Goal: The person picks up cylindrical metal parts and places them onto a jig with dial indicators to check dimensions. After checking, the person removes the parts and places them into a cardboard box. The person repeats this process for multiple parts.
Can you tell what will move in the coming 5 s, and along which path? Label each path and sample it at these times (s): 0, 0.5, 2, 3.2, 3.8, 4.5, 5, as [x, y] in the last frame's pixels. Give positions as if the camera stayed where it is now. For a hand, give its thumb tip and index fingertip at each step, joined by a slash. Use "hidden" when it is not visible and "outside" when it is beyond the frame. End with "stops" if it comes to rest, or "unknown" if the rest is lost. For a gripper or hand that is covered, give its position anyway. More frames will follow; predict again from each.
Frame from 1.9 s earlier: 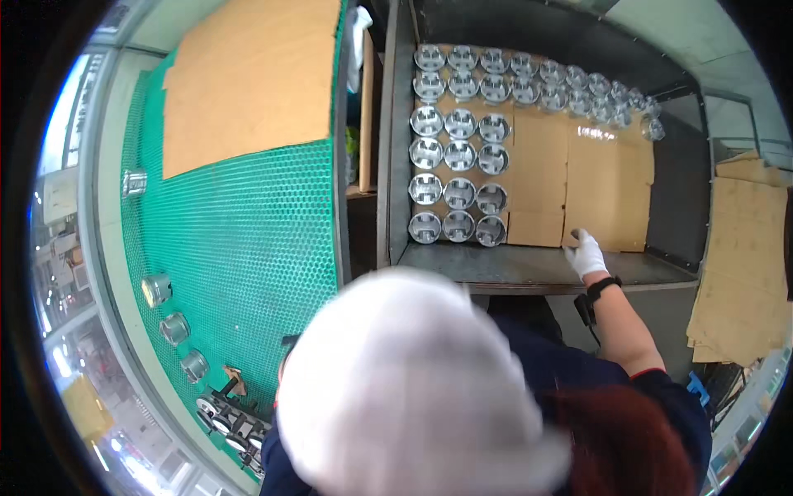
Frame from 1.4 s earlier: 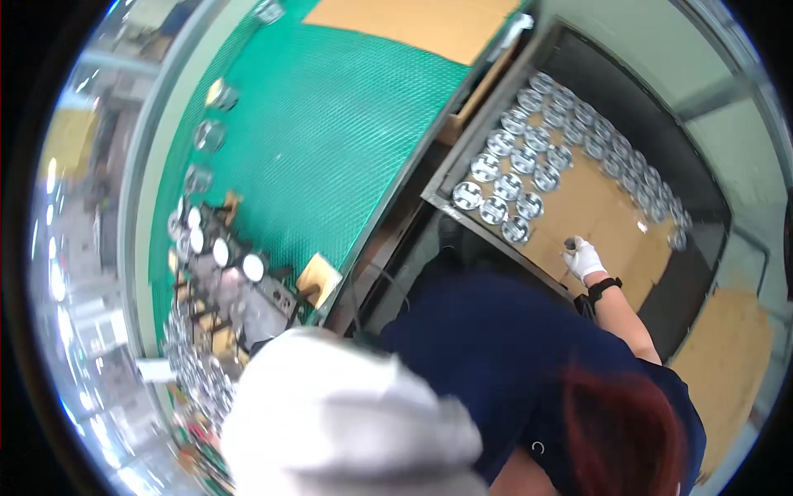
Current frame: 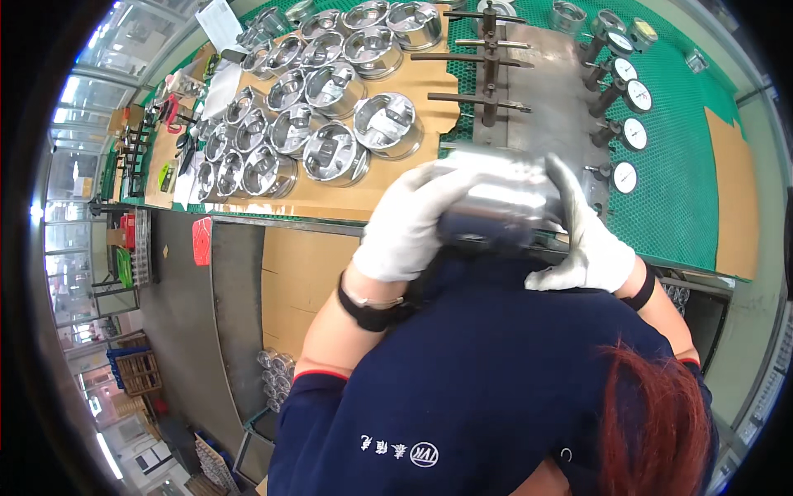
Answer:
silver metal piston: [496, 201] [671, 208] [569, 165] [573, 151] [706, 201] [621, 81] [633, 76]
silver metal piston: [335, 154] [335, 154] [335, 154] [335, 154] [335, 154] [315, 162] [376, 202]
left hand: [471, 177]/[492, 171] [567, 205]/[556, 149] [554, 201]/[567, 153] [557, 183]/[563, 150] [599, 181]/[601, 113] [348, 166]/[330, 162] [359, 171]/[365, 181]
right hand: [536, 271]/[552, 162] [674, 240]/[666, 207] [564, 225]/[575, 183] [560, 218]/[579, 181] [682, 196]/[672, 166] [618, 84]/[607, 93] [684, 159]/[673, 147]

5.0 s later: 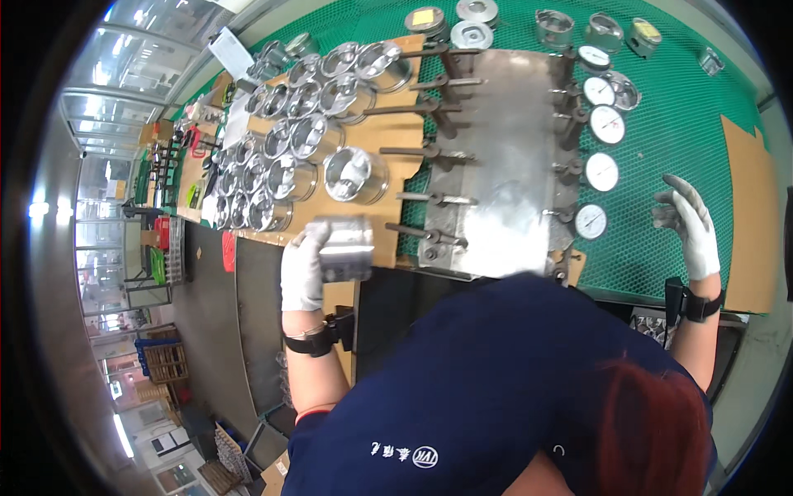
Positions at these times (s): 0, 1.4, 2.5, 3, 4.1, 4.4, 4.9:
silver metal piston: [341, 248] [518, 199] [677, 219] [652, 121] stops
silver metal piston: [356, 175] [356, 175] [356, 175] [353, 174] [501, 233] [497, 226] [512, 203]
left hand: [321, 226]/[332, 231] [505, 228]/[511, 197] [441, 187]/[427, 139] [378, 189]/[362, 160] [463, 252]/[455, 201] [495, 253]/[507, 203] [508, 233]/[513, 194]
right hand: [676, 193]/[666, 177] [521, 272]/[548, 222] [692, 219]/[684, 194] [656, 123]/[649, 127] [495, 267]/[522, 187] [508, 256]/[529, 190] [524, 272]/[549, 222]

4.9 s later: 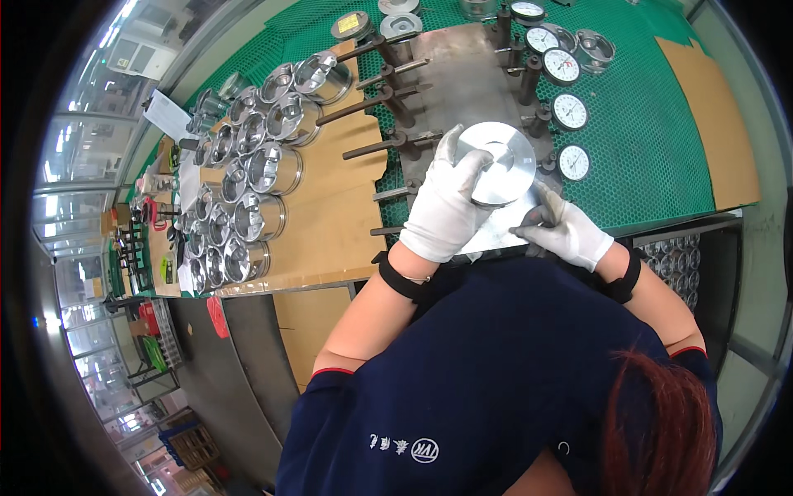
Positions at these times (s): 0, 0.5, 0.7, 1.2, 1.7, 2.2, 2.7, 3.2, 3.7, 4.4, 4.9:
silver metal piston: [496, 165] [496, 163] [507, 184] [668, 93] [623, 60] stops
silver metal piston: [245, 260] [245, 260] [245, 260] [245, 260] [245, 260] [244, 254] [259, 253] [299, 298] [334, 271] [525, 185] [489, 203]
silver metal piston: [217, 267] [217, 267] [217, 267] [217, 267] [217, 267] [217, 267] [217, 260] [256, 311] [278, 258] [289, 255] [289, 255]
silver metal piston: [222, 224] [222, 224] [222, 224] [222, 224] [222, 224] [222, 224] [227, 221] [266, 265] [305, 206] stops
left hand: [496, 200]/[491, 158] [497, 199]/[488, 159] [501, 204]/[481, 159] [491, 221]/[477, 178] [437, 279]/[419, 266] [245, 257]/[233, 255] [241, 243]/[232, 223] [284, 291]/[267, 269] [317, 250]/[300, 215] [494, 246]/[475, 177] [495, 218]/[484, 167]
right hand: [524, 234]/[531, 179] [522, 234]/[530, 179] [524, 233]/[532, 171] [667, 110]/[656, 115] [625, 58]/[616, 61] [675, 127]/[665, 125] [688, 197]/[680, 193] [672, 184]/[664, 180] [661, 98]/[647, 87] [559, 178]/[538, 130] [506, 219]/[495, 150]

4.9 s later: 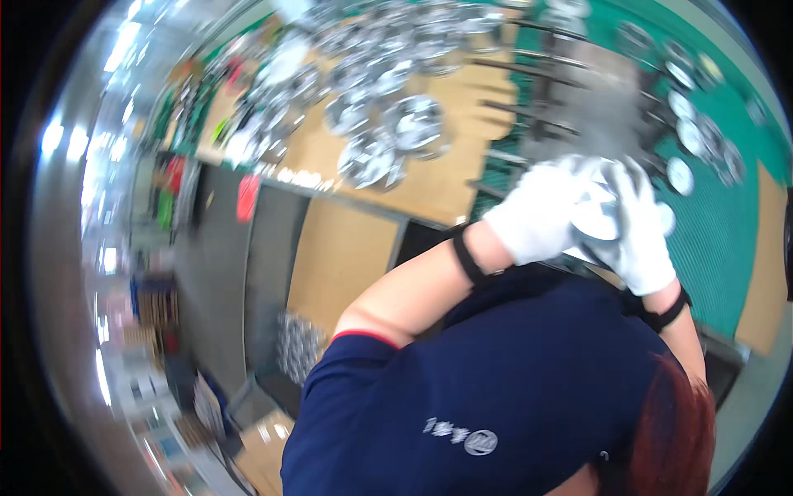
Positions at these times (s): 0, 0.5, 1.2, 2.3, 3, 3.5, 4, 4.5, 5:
silver metal piston: [598, 208] [608, 185] [608, 184] [740, 207] [748, 185] stops
silver metal piston: [370, 161] [370, 161] [370, 161] [380, 160] [378, 182] [594, 217] [607, 202] [608, 186] [611, 184]
left hand: [590, 225]/[605, 177] [592, 219]/[614, 151] [591, 217]/[612, 147] [395, 188]/[369, 154] [395, 165]/[387, 178] [537, 191]/[550, 201] [578, 234]/[600, 172] [586, 214]/[607, 152] [590, 212]/[606, 149]
right hand: [592, 232]/[615, 170] [591, 254]/[613, 215] [592, 256]/[614, 214] [741, 211]/[733, 210] [739, 227]/[733, 215] [581, 283]/[624, 172] [594, 237]/[625, 177] [598, 253]/[615, 214] [597, 251]/[614, 214]

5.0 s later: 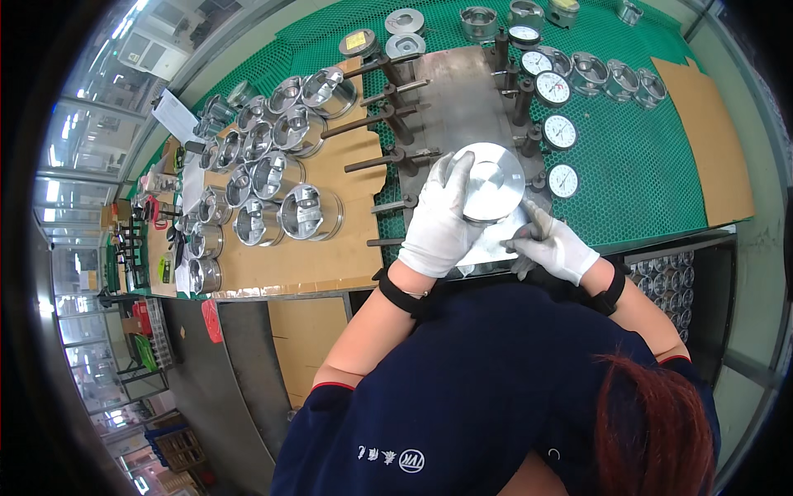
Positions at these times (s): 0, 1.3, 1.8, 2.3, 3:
silver metal piston: [488, 184] [540, 210] [662, 136] [662, 127] [667, 121]
silver metal piston: [310, 213] [310, 213] [310, 213] [301, 220] [393, 224]
left hand: [487, 216]/[470, 154] [492, 219]/[487, 189] [385, 187]/[363, 158] [317, 219]/[293, 208] [360, 223]/[375, 221]
right hand: [512, 246]/[519, 201] [533, 237]/[538, 177] [663, 151]/[651, 144] [664, 124]/[660, 131] [571, 214]/[554, 166]

